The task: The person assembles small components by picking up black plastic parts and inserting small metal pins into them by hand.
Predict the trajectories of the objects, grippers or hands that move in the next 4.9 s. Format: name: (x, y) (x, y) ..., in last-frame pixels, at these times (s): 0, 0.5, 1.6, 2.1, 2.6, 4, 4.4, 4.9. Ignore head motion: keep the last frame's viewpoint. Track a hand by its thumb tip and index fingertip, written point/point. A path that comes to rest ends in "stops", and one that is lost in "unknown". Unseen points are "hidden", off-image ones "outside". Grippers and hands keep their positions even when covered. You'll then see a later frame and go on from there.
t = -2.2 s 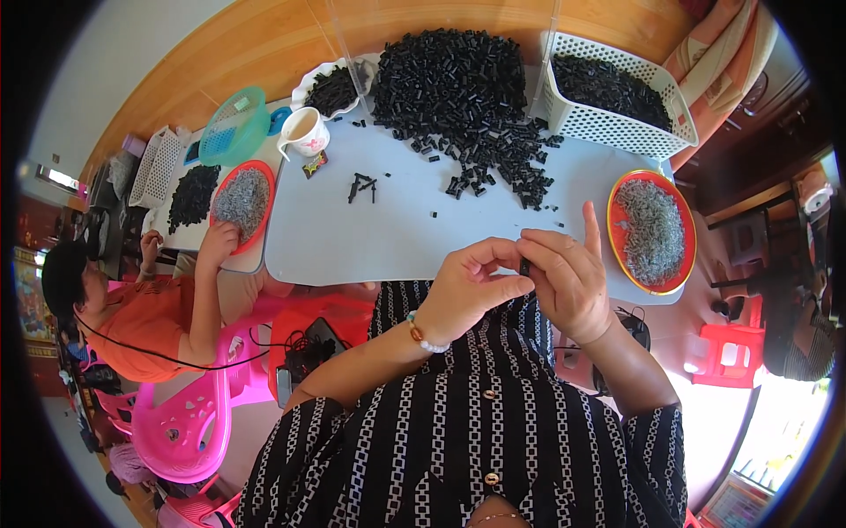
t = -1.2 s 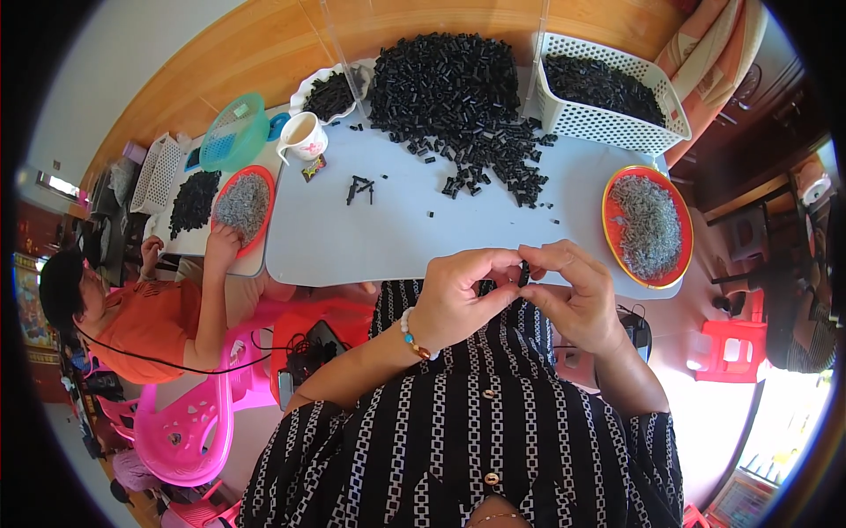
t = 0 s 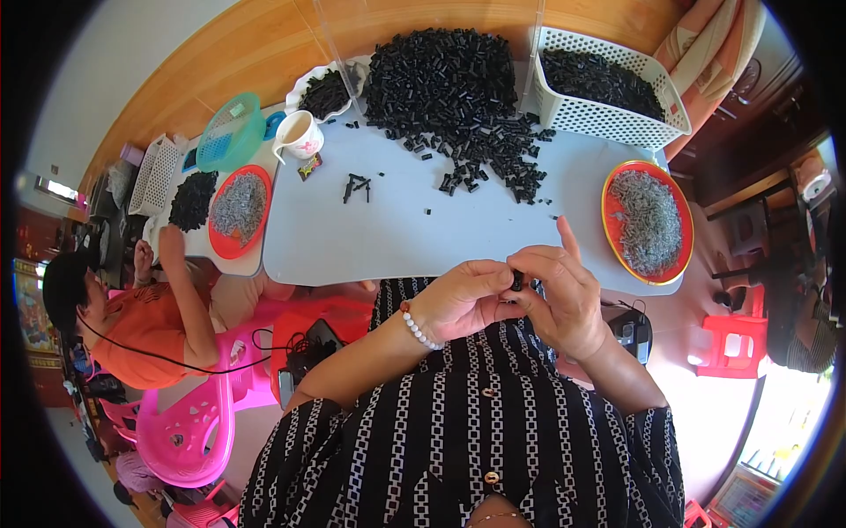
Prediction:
small black plastic part: (517, 280) (536, 217) hidden hidden hidden hidden hidden hidden
small black plastic part: hidden hidden (486, 214) (508, 249) (522, 256) (528, 275) (525, 277) (526, 269)
left hand: (499, 272)/(509, 281) (501, 251)/(519, 249) (485, 219)/(485, 208) (505, 255)/(508, 248) (517, 262)/(527, 248) (517, 276)/(531, 272) (512, 278)/(527, 273) (510, 273)/(528, 262)
right hand: (512, 291)/(514, 266) (537, 227)/(530, 198) (627, 239)/(625, 240) (623, 234)/(619, 234) (621, 236)/(618, 240) (619, 229)/(621, 228) (624, 226)/(624, 226) (632, 225)/(635, 224)

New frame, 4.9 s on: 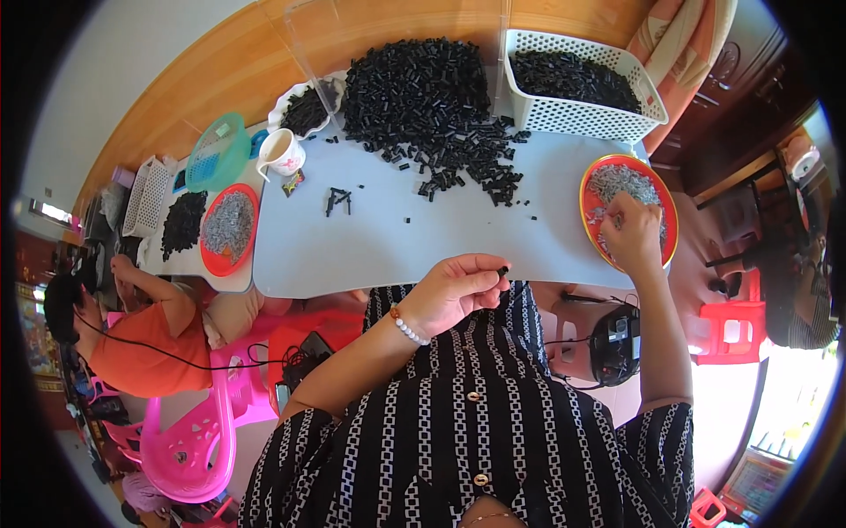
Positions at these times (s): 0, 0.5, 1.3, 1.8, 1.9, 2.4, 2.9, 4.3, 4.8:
small black plastic part: (504, 271) (503, 268) (486, 265) (485, 264) (487, 265) (486, 270) (477, 286) (470, 359) (486, 385)
left hand: (488, 275)/(505, 263) (488, 271)/(503, 261) (472, 267)/(487, 260) (471, 268)/(488, 260) (473, 267)/(489, 261) (474, 272)/(488, 266) (465, 290)/(481, 284) (452, 352)/(470, 360) (465, 376)/(483, 382)
right hand: (610, 219)/(614, 218) (514, 265)/(512, 259) (527, 210)/(523, 207) (511, 213)/(507, 206) (512, 213)/(508, 205) (510, 212)/(508, 203) (500, 192)/(499, 192) (485, 356)/(480, 344) (493, 396)/(491, 384)

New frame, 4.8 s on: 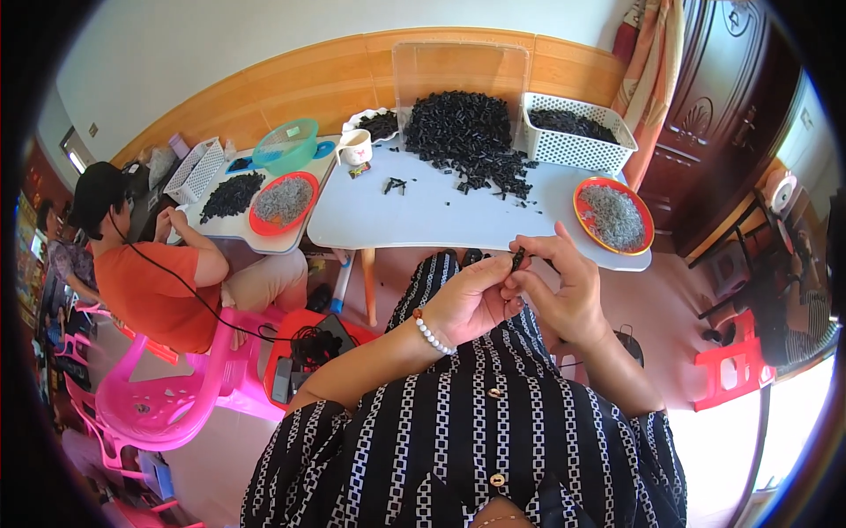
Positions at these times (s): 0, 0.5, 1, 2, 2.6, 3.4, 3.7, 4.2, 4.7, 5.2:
small black plastic part: hidden hidden hidden hidden (465, 189) (484, 199) (494, 210) (507, 217) (514, 224) (515, 218)
left hand: (500, 259)/(514, 265) (503, 272)/(517, 278) (495, 252)/(505, 253) (457, 204)/(459, 198) (469, 189)/(468, 187) (481, 200)/(486, 196) (489, 211)/(497, 205) (504, 220)/(511, 214) (512, 228)/(520, 221) (513, 226)/(520, 214)
right hand: (523, 270)/(522, 249) (520, 287)/(515, 262) (505, 264)/(503, 241) (585, 130)/(583, 114) (582, 235)/(578, 230) (588, 228)/(588, 230) (592, 223)/(593, 222) (593, 219)/(596, 219) (588, 216)/(587, 217) (591, 209)/(592, 211)

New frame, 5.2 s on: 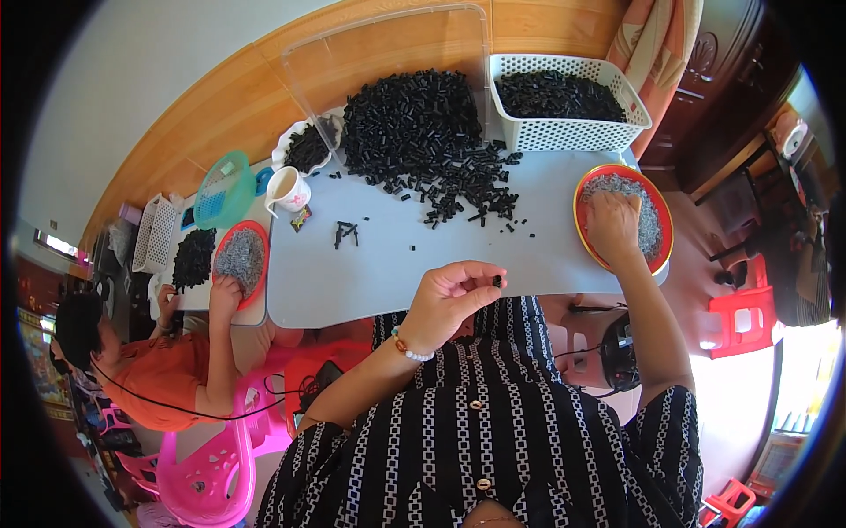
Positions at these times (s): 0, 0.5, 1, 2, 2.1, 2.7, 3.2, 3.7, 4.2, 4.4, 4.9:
small black plastic part: (497, 281) (494, 283) (499, 281) (475, 275) (475, 274) (486, 273) (487, 283) (491, 280) (492, 279) (493, 282) (491, 288)
left hand: (495, 294)/(502, 274) (493, 292)/(501, 277) (494, 289)/(502, 278) (466, 281)/(481, 270) (465, 281)/(480, 270) (478, 279)/(489, 270) (483, 284)/(490, 275) (485, 286)/(491, 280) (488, 289)/(492, 283) (481, 287)/(492, 285) (477, 286)/(495, 286)
right hand: (594, 207)/(595, 209) (591, 210)/(591, 200) (512, 272)/(509, 269) (485, 220)/(485, 219) (486, 221)/(486, 218) (488, 261)/(489, 257) (493, 274)/(500, 273) (502, 271)/(507, 269) (500, 275)/(505, 275) (504, 284)/(504, 268) (495, 300)/(489, 274)

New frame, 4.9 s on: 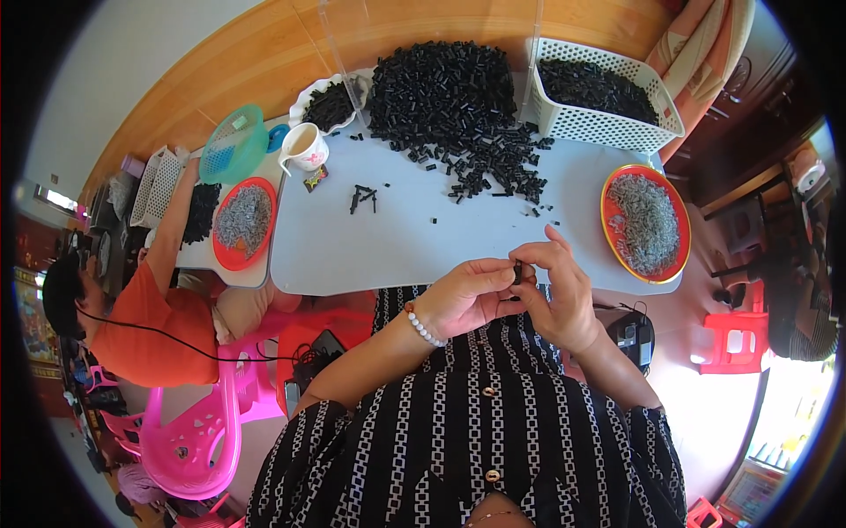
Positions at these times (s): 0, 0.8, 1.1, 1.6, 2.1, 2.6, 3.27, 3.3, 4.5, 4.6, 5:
small black plastic part: (518, 273) (510, 263) (510, 251) (507, 248) hidden hidden hidden hidden hidden hidden hidden
small black plastic part: hidden hidden hidden hidden hidden (425, 181) (517, 256) (516, 257) (528, 267) stops
left hand: (503, 269)/(522, 272) (496, 257)/(512, 261) (497, 248)/(515, 251) (494, 246)/(512, 249) (444, 184)/(442, 171) (439, 181)/(437, 175) (511, 263)/(519, 252) (511, 263)/(519, 253) (519, 271)/(529, 263) stops
right hand: (520, 285)/(521, 258) (511, 270)/(505, 249) (512, 261)/(510, 232) (509, 258)/(508, 239) (612, 95)/(616, 70) (624, 229)/(622, 231) (632, 219)/(631, 216) (631, 219)/(629, 217) (614, 205)/(611, 203) (615, 204)/(612, 203) (611, 214)/(606, 207)

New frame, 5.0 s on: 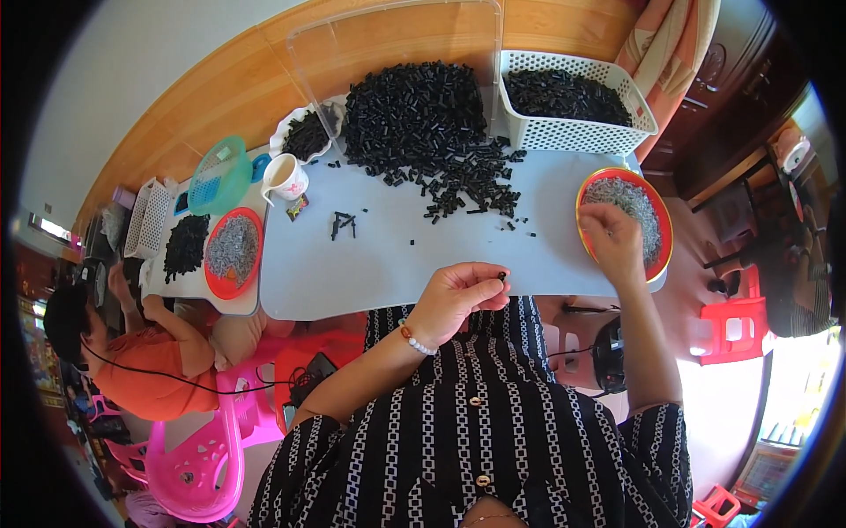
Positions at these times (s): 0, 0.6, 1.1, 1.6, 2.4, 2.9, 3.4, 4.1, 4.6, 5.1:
small black plastic part: (504, 277) (500, 284) (485, 270) (479, 267) (493, 279) (494, 287) (492, 278) stops
left hand: (495, 282)/(505, 273) (492, 289)/(500, 280) (476, 276)/(488, 269) (473, 274)/(483, 265) (484, 287)/(491, 279) (484, 289)/(493, 287) (480, 283)/(491, 280) (474, 284)/(488, 283) (477, 288)/(489, 286) (474, 286)/(483, 281)
right hand: (587, 220)/(581, 214) (509, 284)/(505, 277) (534, 204)/(526, 192) (533, 207)/(526, 204) (509, 272)/(502, 270) (510, 279)/(502, 283) (497, 290)/(489, 263) (482, 296)/(484, 270) (496, 278)/(487, 274) (499, 292)/(492, 269)

